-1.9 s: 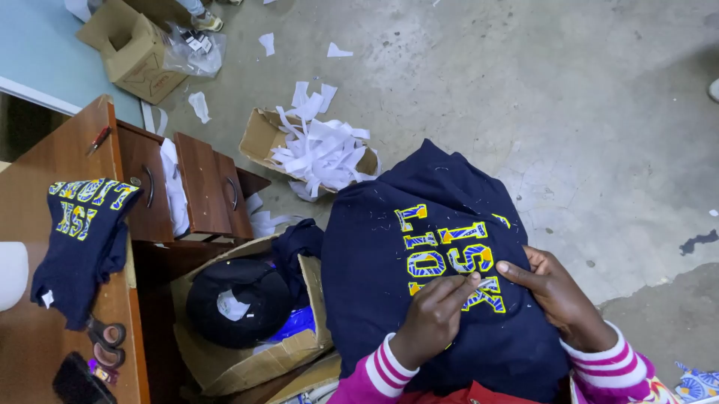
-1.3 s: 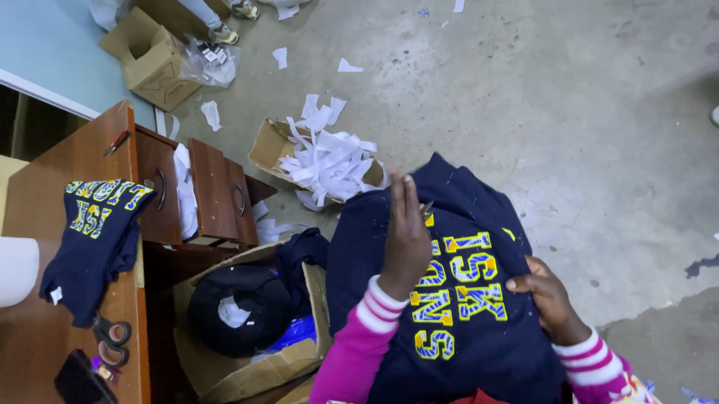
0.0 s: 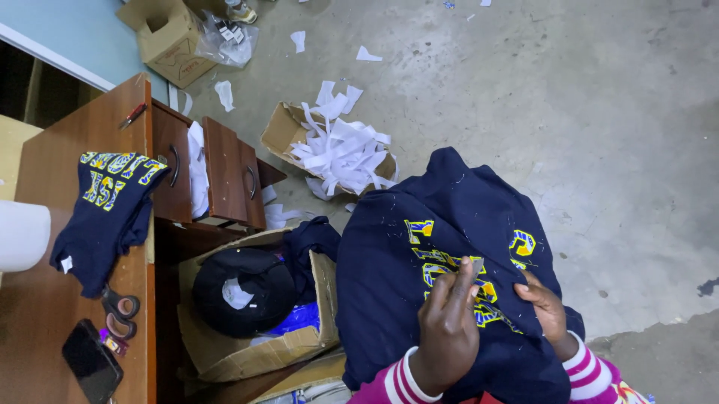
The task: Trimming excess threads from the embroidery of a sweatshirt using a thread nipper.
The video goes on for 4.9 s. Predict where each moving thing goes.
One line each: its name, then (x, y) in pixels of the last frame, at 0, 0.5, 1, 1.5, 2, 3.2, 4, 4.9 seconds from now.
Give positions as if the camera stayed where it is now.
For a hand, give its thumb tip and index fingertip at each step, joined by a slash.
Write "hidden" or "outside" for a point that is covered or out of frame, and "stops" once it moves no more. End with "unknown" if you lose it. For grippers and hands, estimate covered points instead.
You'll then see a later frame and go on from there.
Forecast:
metal thread nipper with red grip: (474, 273) (471, 268) (468, 266) (471, 261) (450, 250) (498, 366) (466, 264) (437, 317)
navy ISK LIONS sweatshirt: (452, 281) (453, 278) (454, 278) (454, 277) (455, 277) (458, 279) (460, 266) (456, 268)
left hand: (469, 288)/(467, 260) (464, 276)/(464, 248) (463, 271)/(463, 247) (457, 269)/(468, 247) (449, 262)/(452, 240) (513, 399)/(501, 387) (459, 282)/(485, 276) (448, 322)/(471, 313)
right hand: (515, 287)/(493, 262) (524, 280)/(500, 256) (525, 275)/(500, 256) (523, 277)/(495, 260) (538, 257)/(522, 241) (510, 214)/(505, 211) (518, 194)/(531, 209) (498, 229)/(474, 229)

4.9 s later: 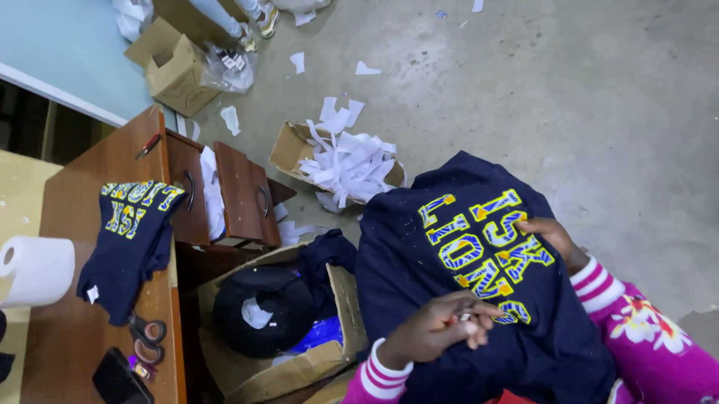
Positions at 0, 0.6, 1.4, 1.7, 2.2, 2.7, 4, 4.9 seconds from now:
metal thread nipper with red grip: (466, 319) (466, 265) (459, 237) (461, 237) (453, 240) (508, 334) (461, 246) (473, 261)
left hand: (478, 323)/(500, 313) (469, 267)/(479, 254) (458, 243)/(456, 229) (458, 243)/(459, 228) (457, 244)/(453, 222) (520, 346)/(549, 340) (460, 259)/(452, 233) (470, 272)/(464, 248)
right hand: (516, 227)/(491, 229) (508, 231)/(494, 233) (506, 270)/(490, 261) (492, 263)/(481, 249) (522, 216)/(505, 225) (532, 206)/(513, 213) (521, 285)/(496, 265) (517, 278)/(498, 261)

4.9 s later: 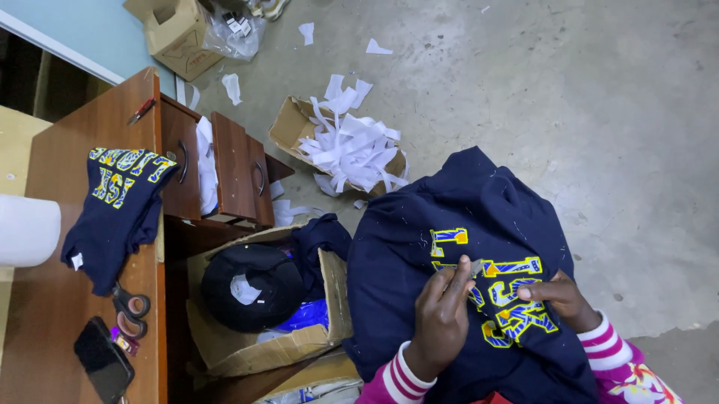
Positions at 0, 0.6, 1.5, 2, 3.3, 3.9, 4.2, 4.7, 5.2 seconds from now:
metal thread nipper with red grip: (473, 273) (485, 270) (486, 277) (477, 279) (480, 275) (487, 280) (481, 280) (491, 277) (493, 280)
navy ISK LIONS sweatshirt: (467, 281) (467, 278) (470, 281) (471, 281) (470, 282) (469, 277) (469, 281) (469, 272) (469, 265)
left hand: (468, 282)/(466, 258) (481, 283)/(483, 256) (479, 290)/(481, 261) (474, 289)/(472, 260) (471, 279)/(484, 263) (493, 289)/(491, 264) (483, 292)/(486, 269) (476, 291)/(495, 269) (483, 287)/(497, 270)
right hand: (514, 289)/(496, 269) (506, 280)/(508, 236) (501, 290)/(500, 250) (499, 291)/(496, 255) (503, 293)/(504, 250) (525, 272)/(510, 254) (527, 268)/(508, 255) (525, 267)/(514, 248) (527, 267)/(518, 249)

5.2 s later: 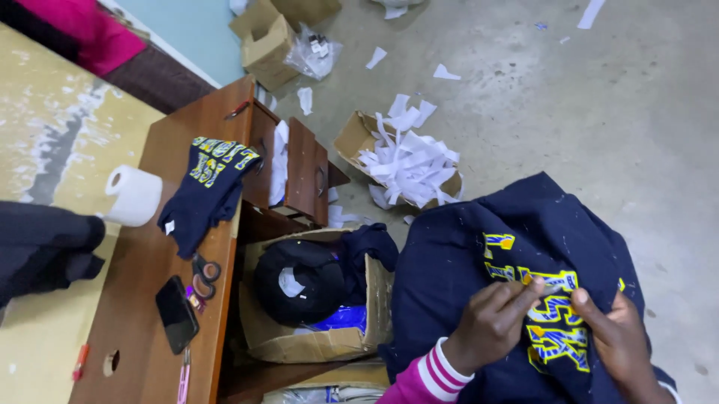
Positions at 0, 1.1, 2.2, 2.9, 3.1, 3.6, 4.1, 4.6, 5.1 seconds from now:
metal thread nipper with red grip: (537, 292) (517, 319) (362, 257) (256, 236) (273, 256) (315, 308) (276, 366) (399, 382) (501, 395)
navy ISK LIONS sweatshirt: (515, 290) (496, 280) (613, 280) stops
navy ISK LIONS sweatshirt: (367, 249) (367, 249) (351, 243) (283, 242) (213, 225) (347, 305) (360, 260) (499, 317) (506, 323)
left hand: (525, 297)/(542, 281) (502, 343)/(531, 338) (372, 258)/(363, 253) (252, 241)/(252, 221) (292, 281)/(282, 269) (330, 296)/(334, 286) (292, 358)/(241, 339) (432, 347)/(432, 326) (505, 397)/(515, 365)
right hand: (576, 290)/(568, 273) (561, 270)/(562, 236) (459, 314)/(433, 275) (457, 306)/(436, 279) (459, 305)/(437, 279) (447, 320)/(434, 313) (458, 282)/(444, 270) (578, 293)/(575, 308) (593, 277)/(570, 258)

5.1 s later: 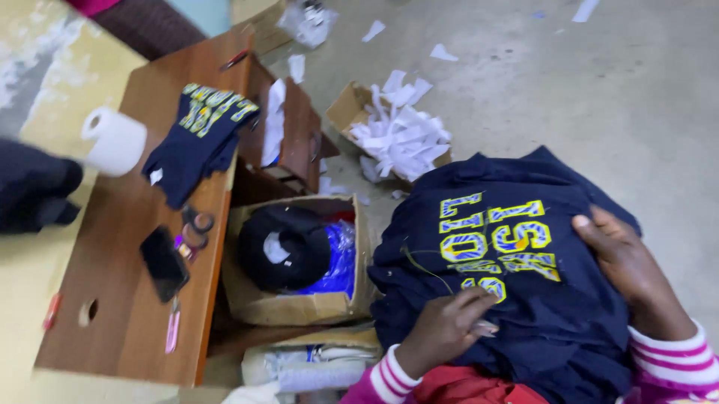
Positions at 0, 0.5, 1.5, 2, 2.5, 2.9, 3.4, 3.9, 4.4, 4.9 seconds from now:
metal thread nipper with red grip: (483, 325) (463, 360) (549, 385) (493, 336) (470, 279) (470, 258) (477, 257) (481, 251) (473, 257) (481, 257)
navy ISK LIONS sweatshirt: (494, 258) (499, 279) (503, 283) (501, 272) (500, 280) (504, 272) (505, 273) stops
left hand: (486, 328)/(498, 299) (485, 373)/(488, 367) (535, 385)/(575, 390) (517, 345)/(553, 340) (488, 294)/(474, 263) (467, 267)/(471, 242) (479, 264)/(481, 244) (479, 258)/(481, 234) (467, 261)/(468, 245) (475, 261)/(476, 248)
right hand: (573, 220)/(553, 207) (586, 302)/(552, 292) (528, 302)/(511, 289) (547, 295)/(529, 278) (545, 304)/(534, 284) (547, 274)/(523, 277) (548, 278)/(525, 282) (547, 282)/(528, 284) (553, 278)/(533, 281) (552, 281)/(525, 279)

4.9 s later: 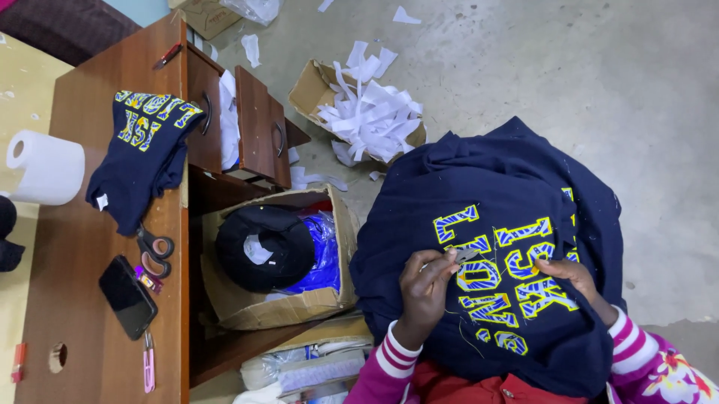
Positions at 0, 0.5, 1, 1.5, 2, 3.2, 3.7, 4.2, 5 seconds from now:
metal thread nipper with red grip: (460, 258) (461, 260) (455, 273) (456, 274) (498, 302) (476, 299) (423, 250) (487, 297) (473, 294)
navy ISK LIONS sweatshirt: (491, 269) (491, 269) (492, 270) (481, 264) (493, 278) (480, 275) (494, 253) (491, 258) (492, 270)
left hand: (454, 262)/(453, 251) (456, 264)/(457, 250) (447, 280)/(449, 261) (448, 282)/(449, 262) (487, 308)/(499, 292) (469, 308)/(468, 288) (430, 261)/(417, 237) (489, 307)/(474, 285) (479, 304)/(461, 285)
right hand: (536, 263)/(508, 261) (536, 261)/(518, 260) (542, 260)/(513, 258) (534, 254)/(507, 260) (544, 288)/(521, 265) (539, 280)/(513, 278) (540, 205)/(500, 191) (531, 292)/(507, 270) (511, 326)/(500, 308)

